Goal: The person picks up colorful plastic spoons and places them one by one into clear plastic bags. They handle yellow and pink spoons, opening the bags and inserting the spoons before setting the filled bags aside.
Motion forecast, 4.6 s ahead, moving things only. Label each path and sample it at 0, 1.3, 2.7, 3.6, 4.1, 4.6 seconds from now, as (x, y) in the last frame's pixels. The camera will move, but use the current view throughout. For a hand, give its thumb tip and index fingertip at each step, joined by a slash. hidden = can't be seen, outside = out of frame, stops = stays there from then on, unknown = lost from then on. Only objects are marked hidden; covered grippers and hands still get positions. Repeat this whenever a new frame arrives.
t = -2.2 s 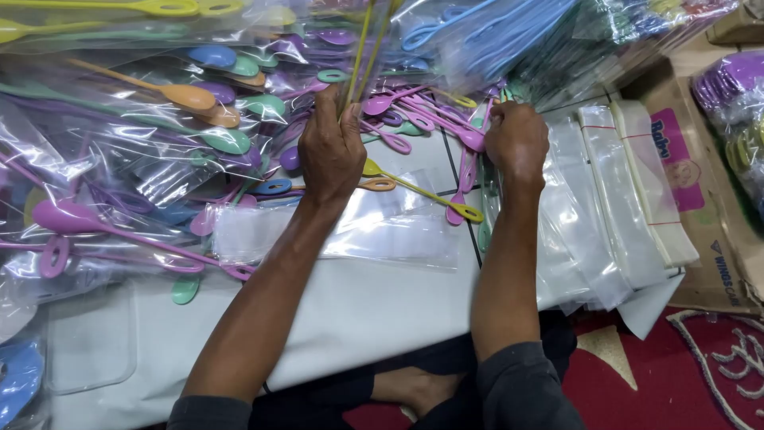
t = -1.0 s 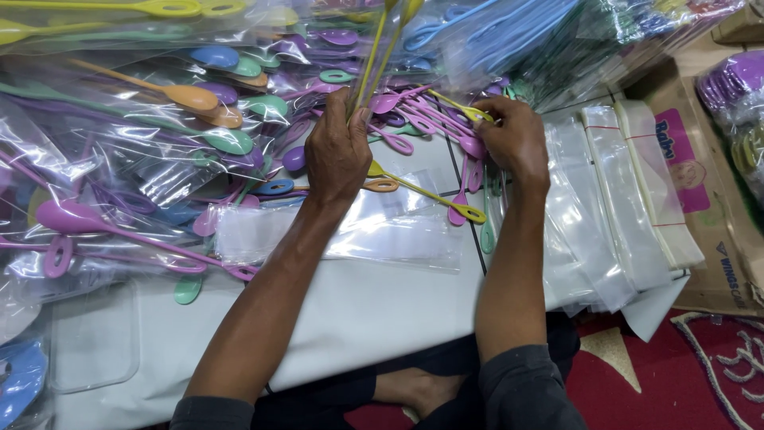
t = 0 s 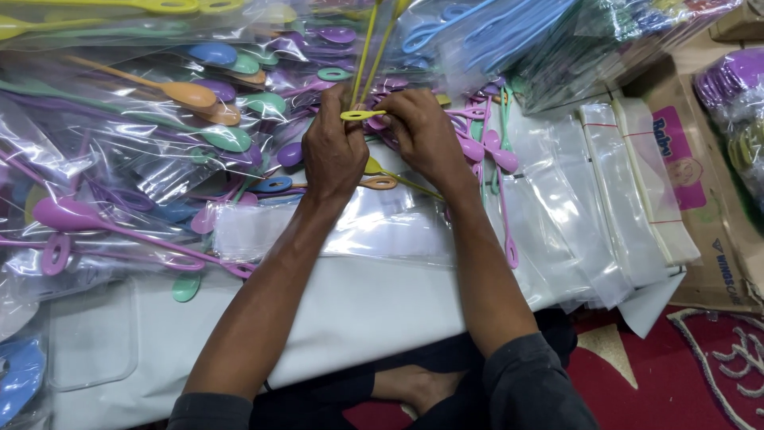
long yellow plastic spoon: (394, 111) (380, 110) hidden (381, 120) stops
bagged yellow spoon: (382, 50) (401, 43) (348, 30) (50, 19) (78, 29) (76, 28)
bagged yellow spoon: (365, 50) (397, 44) (353, 26) outside outside outside
left hand: (349, 121)/(347, 88) (384, 122)/(384, 116) (379, 106)/(372, 99) (232, 42)/(150, 25) (190, 14)/(83, 10) (194, 8)/outside
right hand: (386, 122)/(380, 112) (395, 95)/(383, 78) (402, 96)/(388, 73) (383, 107)/(371, 94) (375, 112)/(369, 95) (369, 116)/(364, 97)

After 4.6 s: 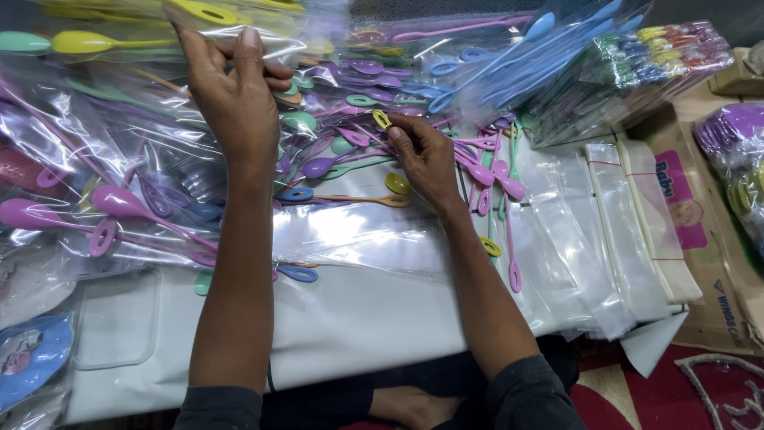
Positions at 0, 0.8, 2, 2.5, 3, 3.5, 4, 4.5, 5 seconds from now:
bagged yellow spoon: (146, 44) (153, 49) hidden (117, 72) (149, 144) (174, 176) stops
bagged yellow spoon: (167, 4) (141, 8) (133, 17) (166, 21) (196, 25) stops
left hand: (246, 32)/(176, 3) (261, 54)/(218, 44) (314, 57)/(256, 3) (339, 59)/(249, 3) (315, 60)/(276, 17) (410, 158)/(392, 155) (413, 210)/(409, 190) (415, 207)/(403, 176) (409, 210)/(401, 189)
right hand: (390, 133)/(387, 116) (387, 140)/(385, 124) (383, 137)/(385, 121) (401, 126)/(399, 115) (418, 125)/(420, 120) (420, 150)/(423, 152) (415, 153)/(413, 148) (414, 140)/(414, 134) (415, 151)/(416, 145)

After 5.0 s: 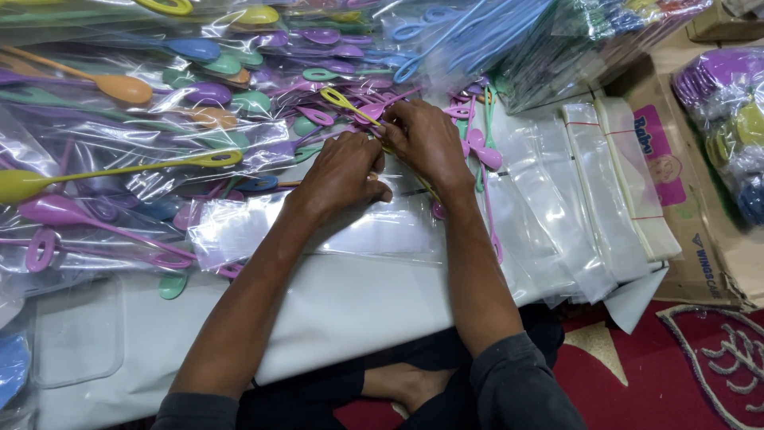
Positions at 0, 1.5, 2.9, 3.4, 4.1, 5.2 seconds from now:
long yellow plastic spoon: (372, 121) (368, 123) (365, 125) (351, 105) (386, 103) (379, 104)
clear plastic bag: (328, 205) (377, 129) (433, 82) (423, 76) (487, 65) (458, 56)
left hand: (386, 194)/(376, 172) (362, 118)/(363, 116) (352, 126)/(353, 130) (344, 107)/(336, 69) (348, 91)/(341, 83) (363, 122)/(377, 91)
right hand: (387, 131)/(388, 124) (399, 79)/(378, 76) (418, 78)/(430, 53) (402, 85)/(409, 57) (508, 73)/(497, 50) (444, 77)/(434, 64)

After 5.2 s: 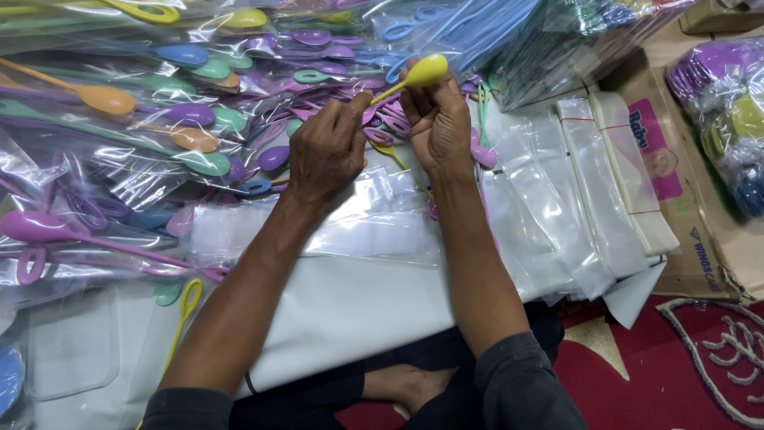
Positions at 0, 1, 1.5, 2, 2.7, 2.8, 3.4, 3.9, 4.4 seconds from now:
clear plastic bag: (448, 54) (467, 42) (468, 43) (465, 43) (468, 43) (468, 43) (469, 55) (468, 51) (466, 48)
left hand: (353, 122)/(367, 91) (350, 115)/(355, 102) stops
right hand: (435, 75)/(424, 61) (445, 72)/(445, 53) (447, 72)/(444, 64) (438, 73)/(440, 56) (444, 70)/(444, 60) (445, 70)/(444, 61) (448, 70)/(443, 67) (439, 72)/(436, 69) (449, 71)/(445, 68)

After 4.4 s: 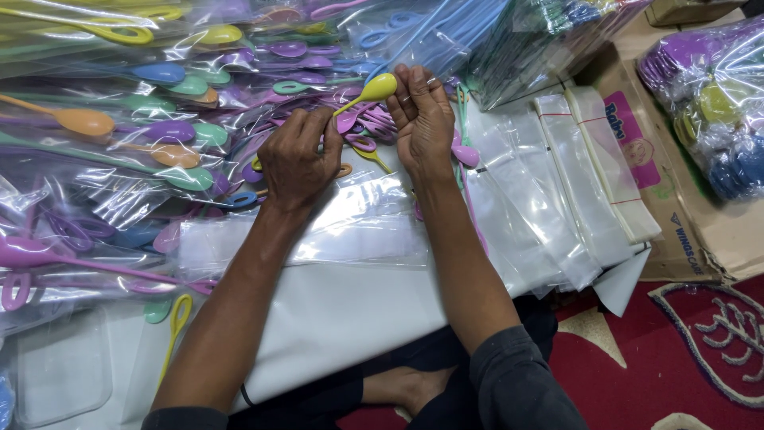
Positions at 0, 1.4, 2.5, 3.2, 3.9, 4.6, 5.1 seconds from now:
clear plastic bag: (436, 53) (437, 50) (436, 56) (435, 55) (431, 55) (426, 54) (408, 51)
right hand: (422, 75)/(418, 72) (411, 78)/(414, 72) (416, 74)/(417, 79) (415, 75)/(412, 73) (400, 80)/(400, 69) (397, 80)/(396, 75) (368, 91)/(367, 79)

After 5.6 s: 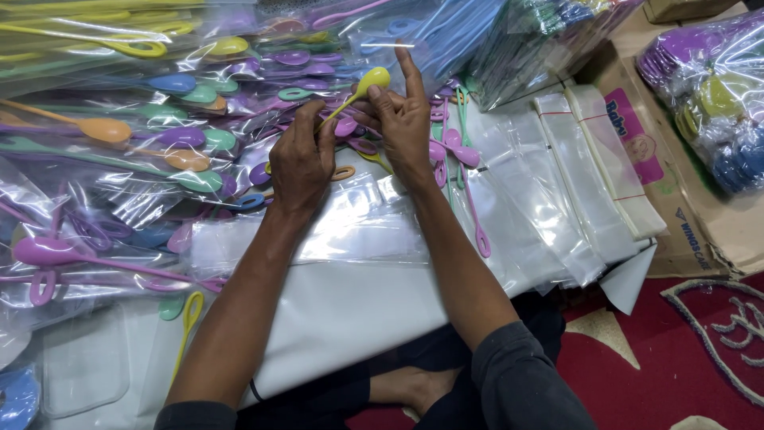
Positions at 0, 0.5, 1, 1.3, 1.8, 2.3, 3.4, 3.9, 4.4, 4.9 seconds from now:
long yellow plastic spoon: (331, 116) (366, 92) (410, 72) (400, 73) (406, 65) (415, 62) (410, 66) (406, 67) (407, 85) (423, 68)
clear plastic bag: (406, 50) (419, 62) (413, 69) (402, 72) (406, 67) (412, 65) (409, 69) (406, 70) (406, 86) (420, 71)
left hand: (330, 123)/(320, 103) (325, 124)/(322, 104) (329, 126)/(330, 106) (322, 119)/(317, 107) (327, 118)/(326, 107) (330, 119)/(330, 103) (330, 123)/(326, 109) (330, 116)/(321, 101) (332, 118)/(327, 105) (340, 123)/(342, 106)
right hand: (371, 91)/(404, 47) (424, 73)/(440, 53) (399, 83)/(404, 65) (384, 88)/(391, 67) (376, 92)/(382, 71) (374, 93)/(379, 72) (359, 105)/(360, 88) (363, 95)/(365, 85) (387, 87)/(389, 82) (367, 92)/(364, 88)

